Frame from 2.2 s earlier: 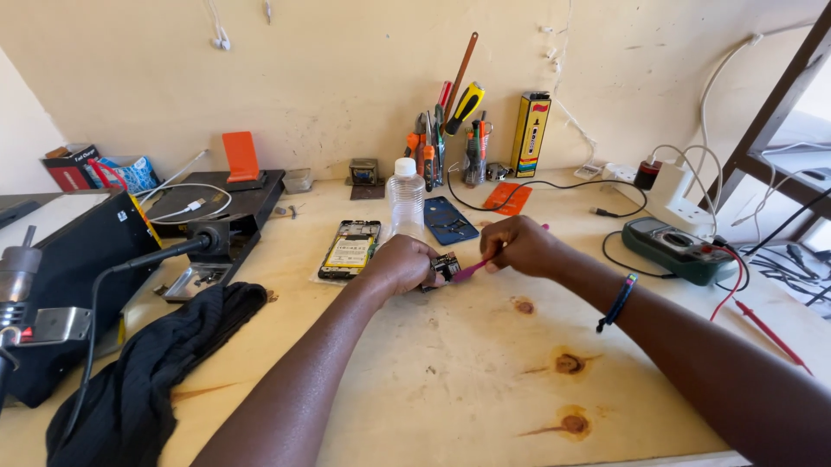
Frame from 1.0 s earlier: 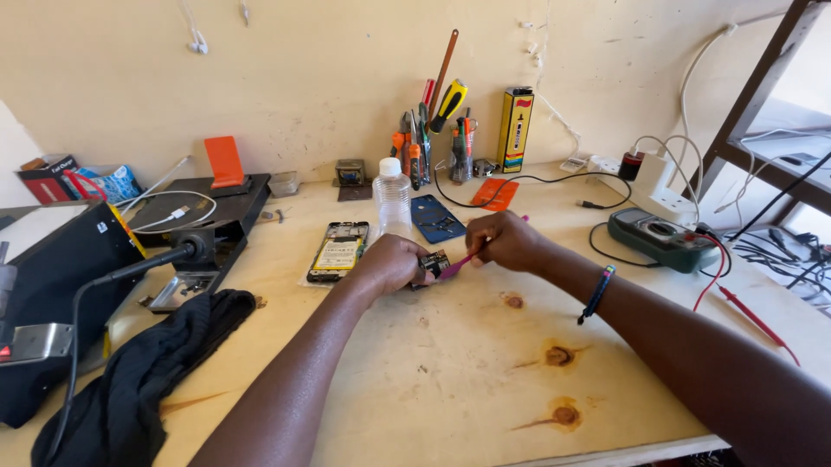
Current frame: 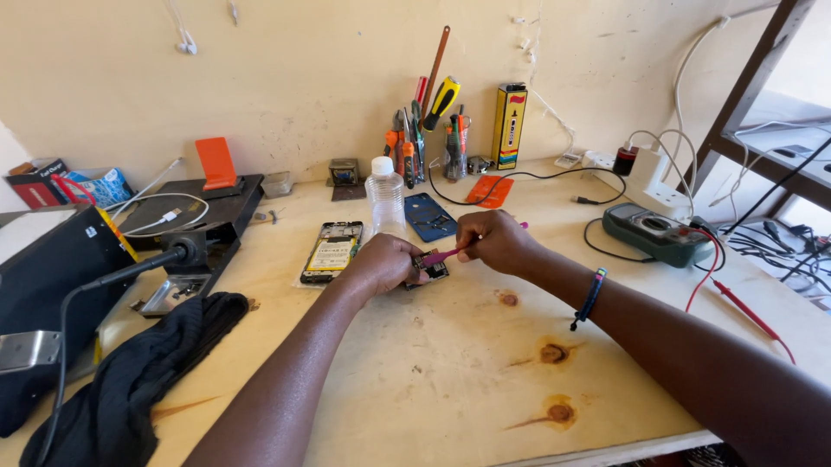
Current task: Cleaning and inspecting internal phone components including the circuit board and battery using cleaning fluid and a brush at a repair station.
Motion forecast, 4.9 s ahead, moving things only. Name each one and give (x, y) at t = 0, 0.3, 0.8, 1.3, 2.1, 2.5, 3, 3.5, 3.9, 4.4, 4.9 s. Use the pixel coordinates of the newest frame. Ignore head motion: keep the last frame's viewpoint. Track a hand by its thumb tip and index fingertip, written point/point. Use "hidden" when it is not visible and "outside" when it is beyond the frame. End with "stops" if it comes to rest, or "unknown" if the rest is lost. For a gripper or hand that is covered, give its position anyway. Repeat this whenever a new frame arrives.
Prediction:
small phone circuit board: (430, 267) (429, 269) (430, 269) (430, 268) (430, 267) (426, 264) (427, 264) (430, 268) (420, 246) stops
pink toothbrush: (471, 245) (468, 249) (473, 246) (467, 245) (471, 244) (481, 252) (478, 250) (480, 250) (488, 220) (467, 245) (491, 228)
left hand: (426, 285)/(427, 258) (425, 285)/(428, 263) (423, 285)/(428, 263) (427, 283)/(429, 262) (431, 285)/(428, 261) (428, 287)/(423, 260) (430, 287)/(426, 260) (431, 286)/(426, 258) (415, 243)/(416, 243) (414, 240)/(414, 249) (415, 241)/(414, 252)
right hand: (456, 258)/(458, 245) (456, 260)/(455, 249) (462, 259)/(464, 247) (455, 257)/(457, 248) (458, 257)/(461, 247) (470, 265)/(469, 254) (472, 264)/(470, 253) (467, 265)/(466, 255) (473, 236)/(473, 225) (448, 241)/(443, 238) (477, 224)/(473, 223)

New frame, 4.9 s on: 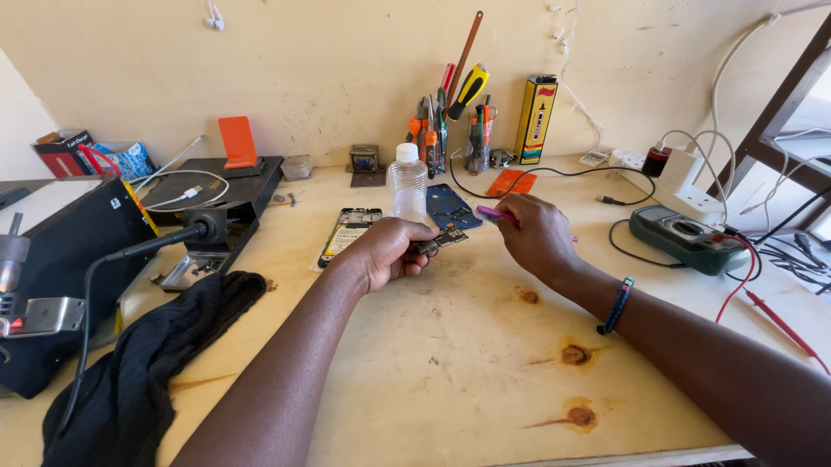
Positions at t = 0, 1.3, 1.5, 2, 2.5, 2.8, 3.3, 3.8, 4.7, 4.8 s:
small phone circuit board: (441, 240) (470, 274) (466, 276) (456, 274) (456, 276) (462, 270) (464, 270) (463, 269) (443, 246) (438, 243)
thin metal pick: hidden hidden hidden (511, 234) (511, 234) (511, 234) hidden hidden (456, 212) (453, 210)
left hand: (437, 232)/(435, 243) (470, 252)/(469, 262) (462, 255)/(466, 264) (452, 251)/(454, 261) (452, 255)/(453, 266) (458, 256)/(458, 266) (463, 258)/(458, 263) (464, 265)/(460, 261) (441, 252)/(436, 240) (437, 252)/(437, 240)
right hand: (501, 218)/(497, 217) (498, 197)/(495, 202) (509, 178)/(499, 184) (540, 188)/(541, 190) (525, 212)/(528, 225) (521, 215)/(525, 219) (496, 227)/(506, 226) (509, 234)/(512, 228) (480, 221)/(471, 219) (473, 213)/(466, 214)

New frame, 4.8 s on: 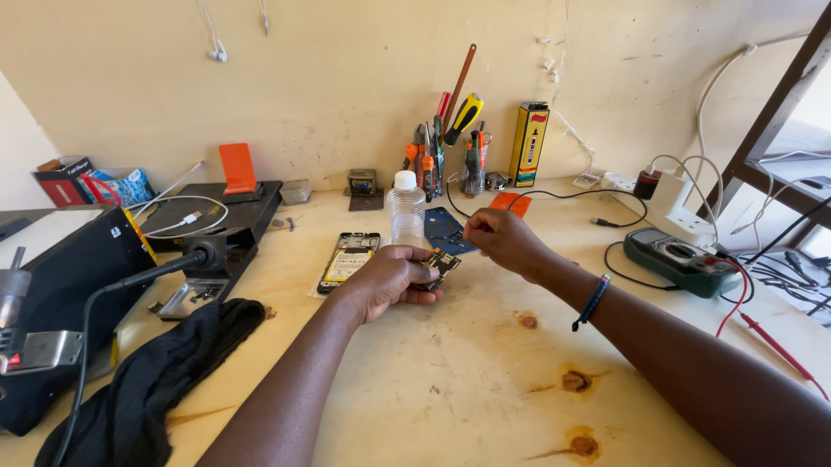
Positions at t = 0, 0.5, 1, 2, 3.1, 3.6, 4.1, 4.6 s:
small phone circuit board: (438, 266) (426, 268) stops
thin metal pick: (453, 235) (451, 240) (442, 252) (428, 272) stops
left hand: (437, 275)/(437, 263) (427, 274)/(429, 267) (416, 270)/(424, 267) (411, 269)/(421, 269) (415, 268)/(422, 270) stops
right hand: (472, 236)/(465, 237) (461, 241)/(454, 243) (446, 248)/(440, 243) (449, 270)/(430, 273) (450, 270)/(433, 271) (449, 271)/(432, 272) (448, 266)/(431, 264) (450, 271)/(432, 272)

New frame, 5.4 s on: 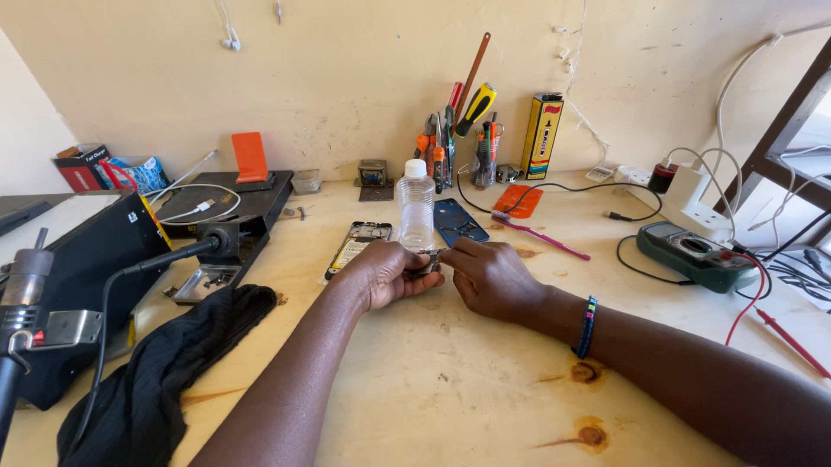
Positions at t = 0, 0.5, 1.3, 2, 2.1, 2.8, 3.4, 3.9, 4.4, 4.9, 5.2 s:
small phone circuit board: (427, 262) (427, 260) (437, 262) (437, 250) stops
thin metal pick: (444, 258) (443, 255) (448, 253) (464, 234) (462, 235) (473, 220) hidden hidden hidden hidden hidden
small metal shield cover: hidden hidden hidden (449, 235) (448, 236) (447, 237) (456, 238) (460, 238) (462, 238) (477, 233) (479, 246)
left hand: (429, 259)/(428, 258) (429, 255)/(430, 258) (437, 263)/(441, 258) (435, 260)/(441, 248) (435, 262)/(441, 250) (436, 262)/(440, 250) (443, 270)/(446, 242) (441, 270)/(441, 240) stops
right hand: (460, 261)/(441, 261) (456, 255)/(436, 251) (453, 249)/(441, 248) (469, 238)/(461, 232) (469, 239)/(460, 232) (480, 229)/(469, 213) (464, 239)/(463, 233) (469, 240)/(463, 230) (469, 238)/(464, 228) (484, 234)/(477, 226) (485, 241)/(476, 236)

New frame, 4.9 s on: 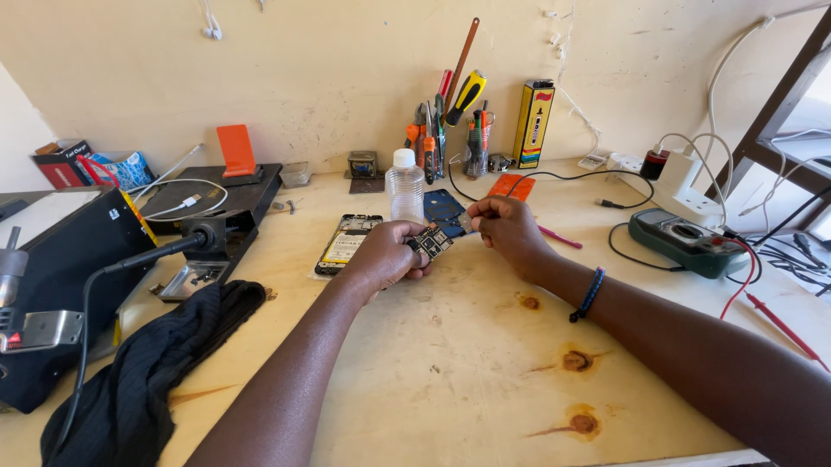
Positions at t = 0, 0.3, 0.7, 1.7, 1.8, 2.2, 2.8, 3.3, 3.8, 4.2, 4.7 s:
clear plastic bottle with white cap: (405, 191) (405, 191) (405, 191) (405, 191) (405, 191) (402, 191) (453, 182) (445, 185) stops
small metal shield cover: (466, 223) (469, 237) (464, 247) (465, 250) (465, 250) (465, 250) (465, 250) (465, 250) (465, 250) (465, 250) hidden
right hand: (474, 224)/(467, 216) (476, 232)/(466, 226) (472, 237)/(465, 235) (468, 213)/(463, 188) (441, 216)/(443, 172) (399, 217)/(397, 167) (474, 192)/(426, 180) (462, 193)/(414, 192) (453, 196)/(410, 196) stops

